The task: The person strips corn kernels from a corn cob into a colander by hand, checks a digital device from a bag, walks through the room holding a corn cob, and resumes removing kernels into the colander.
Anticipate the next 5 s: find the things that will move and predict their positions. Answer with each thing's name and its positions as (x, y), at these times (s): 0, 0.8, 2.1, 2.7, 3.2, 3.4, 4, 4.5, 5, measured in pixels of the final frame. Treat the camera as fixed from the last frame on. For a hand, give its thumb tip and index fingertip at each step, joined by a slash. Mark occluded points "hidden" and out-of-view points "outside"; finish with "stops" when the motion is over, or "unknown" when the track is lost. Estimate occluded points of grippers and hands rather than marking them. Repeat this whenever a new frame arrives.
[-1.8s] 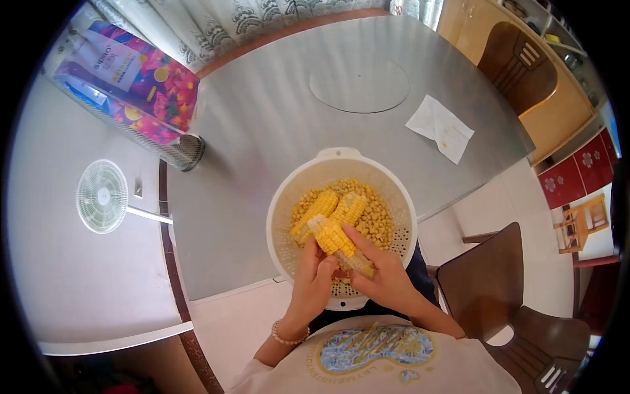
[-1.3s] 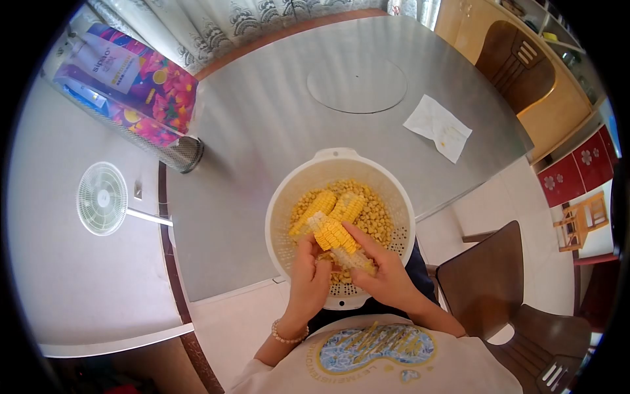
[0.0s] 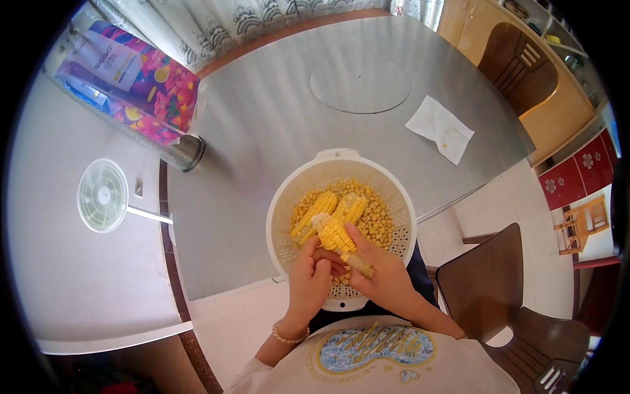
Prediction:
partly stripped corn cob: (342, 244) (337, 245) (338, 245) (338, 245) (333, 246) (347, 236) (330, 238) (334, 214) (341, 210)
left hand: (329, 260)/(325, 236) (334, 252)/(330, 235) (328, 252)/(326, 230) (326, 249)/(324, 229) (336, 255)/(328, 233) (324, 254)/(322, 235) (317, 233)/(308, 218) (321, 211)/(303, 197) (352, 266)/(342, 257)
right hand: (347, 273)/(349, 226) (349, 274)/(344, 230) (350, 273)/(345, 230) (348, 272)/(346, 226) (346, 277)/(348, 237) (354, 266)/(360, 227) (397, 246)/(404, 223) (397, 372)/(405, 357) (394, 374)/(405, 356)

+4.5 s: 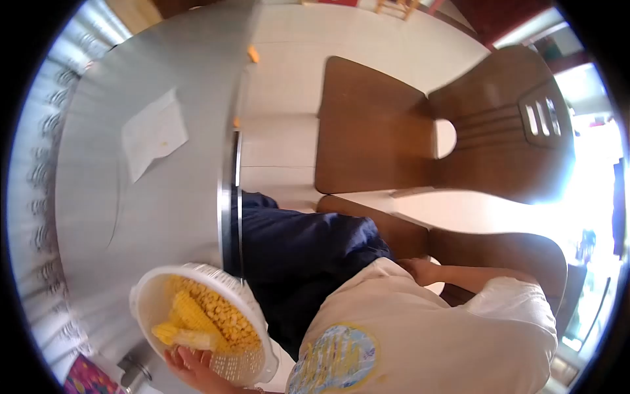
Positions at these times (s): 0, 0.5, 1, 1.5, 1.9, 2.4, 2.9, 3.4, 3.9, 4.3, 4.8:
black waist bag: hidden hidden hidden hidden (401, 261) (391, 260) (350, 271) (351, 273) (354, 259) (352, 278) (357, 278)
left hand: (177, 349)/(168, 345) (214, 385)/(212, 373) (286, 383)/(280, 377) (321, 332)/(313, 326) (321, 336)/(316, 334) (348, 323)/(338, 312) (324, 354)/(315, 356) (301, 370)/(301, 365) (313, 296)/(295, 288) (321, 296)/(300, 283) (329, 263)/(306, 263)
right hand: (406, 279)/(395, 262) (401, 297)/(391, 272) (413, 293)/(416, 289) (414, 282)/(418, 279) (411, 275)/(420, 272) (406, 271)/(416, 266) (384, 280)/(390, 271) (334, 338)/(330, 333) (332, 323)/(335, 312) (377, 223)/(370, 241) (359, 241)/(357, 242)

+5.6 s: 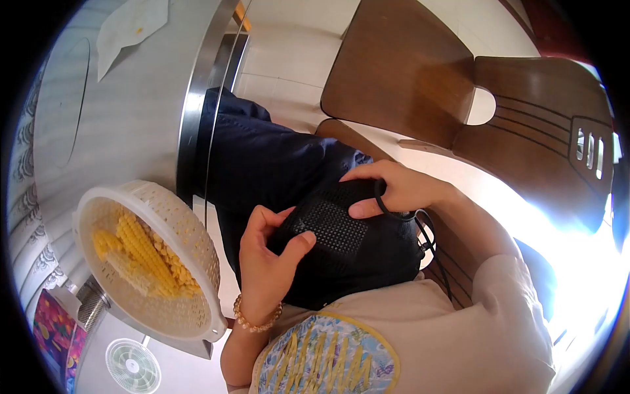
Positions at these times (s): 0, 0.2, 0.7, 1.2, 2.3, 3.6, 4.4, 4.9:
black waist bag: (345, 241) (345, 240) (349, 233) (348, 241) (338, 249) (344, 253) (351, 227) (344, 242)
left hand: (312, 235)/(287, 228) (305, 226)/(285, 225) (304, 221)/(282, 204) (333, 246)/(315, 201) (326, 208)/(316, 203) (327, 211)/(305, 209) (286, 228)/(277, 214) (269, 245)/(262, 231)
right hand: (352, 215)/(343, 187) (332, 208)/(322, 187) (365, 215)/(351, 177) (369, 229)/(351, 188) (352, 251)/(329, 193) (343, 248)/(322, 198) (409, 215)/(410, 206) (418, 254)/(424, 246)

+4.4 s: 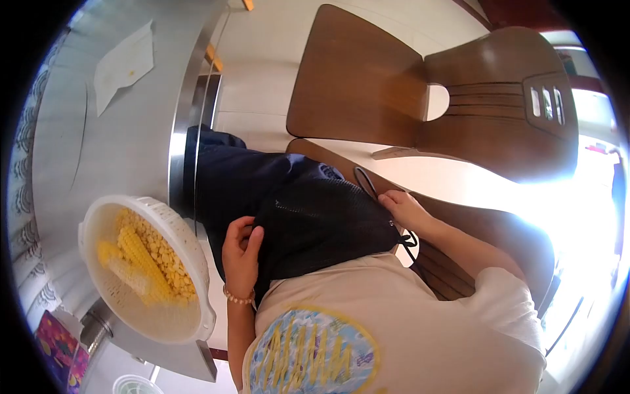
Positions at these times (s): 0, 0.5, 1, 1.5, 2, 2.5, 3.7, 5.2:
black waist bag: (323, 225) (315, 235) (287, 252) (305, 263) (297, 238) (291, 239) (298, 239) (290, 228)
left hand: (263, 229)/(256, 219) (251, 248)/(244, 237) (235, 277)/(226, 266) (282, 253)/(268, 244) (304, 273)/(292, 259) (306, 283)/(280, 275) (266, 225)/(260, 230) (275, 252)/(269, 235)
right hand: (378, 208)/(379, 201) (385, 234)/(391, 226) (316, 231)/(338, 244) (256, 263)/(277, 257) (321, 232)/(314, 223) (313, 209)/(307, 206) (322, 227)/(325, 214) (314, 219)/(308, 210)

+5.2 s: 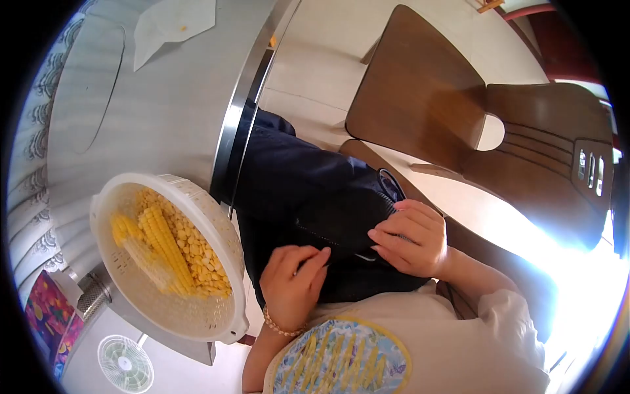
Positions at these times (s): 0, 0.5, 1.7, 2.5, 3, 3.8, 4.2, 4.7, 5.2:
black waist bag: (349, 246) (342, 243) (354, 239) (352, 223) stops
black device with round digital display: (362, 251) (357, 246) (361, 236) (357, 232) stops
left hand: (324, 265)/(325, 249) (318, 283)/(326, 271) (327, 252)/(328, 241) (327, 233)/(331, 219) (325, 229)/(325, 211) stops
right hand: (378, 243)/(378, 234) (384, 254)/(384, 249) (374, 236)/(384, 221) (369, 217)/(371, 205) stops

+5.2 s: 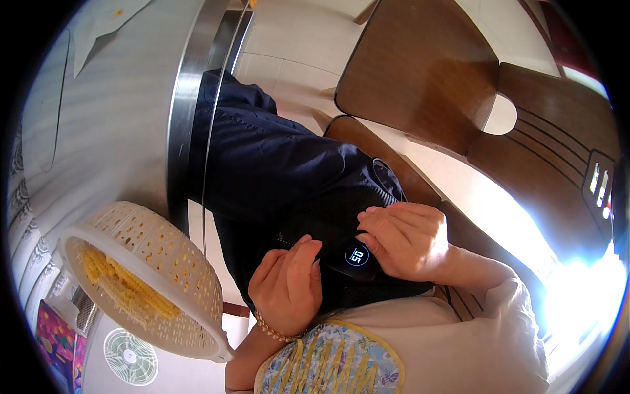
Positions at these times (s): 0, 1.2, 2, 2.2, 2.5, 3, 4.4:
black waist bag: (343, 246) (350, 251) (347, 251) (345, 251) (345, 249) (342, 251) (348, 294)
left hand: (312, 255)/(310, 240) (329, 282)/(355, 272) (331, 283)/(353, 272) (331, 283)/(352, 272) (332, 282)/(352, 272) (330, 283)/(350, 272) (292, 316)/(274, 304)
right hand: (364, 235)/(369, 226) (366, 228)/(375, 222) (366, 229)/(373, 223) (364, 228)/(373, 223) (363, 229)/(372, 223) (362, 229)/(371, 224) (293, 307)/(282, 296)

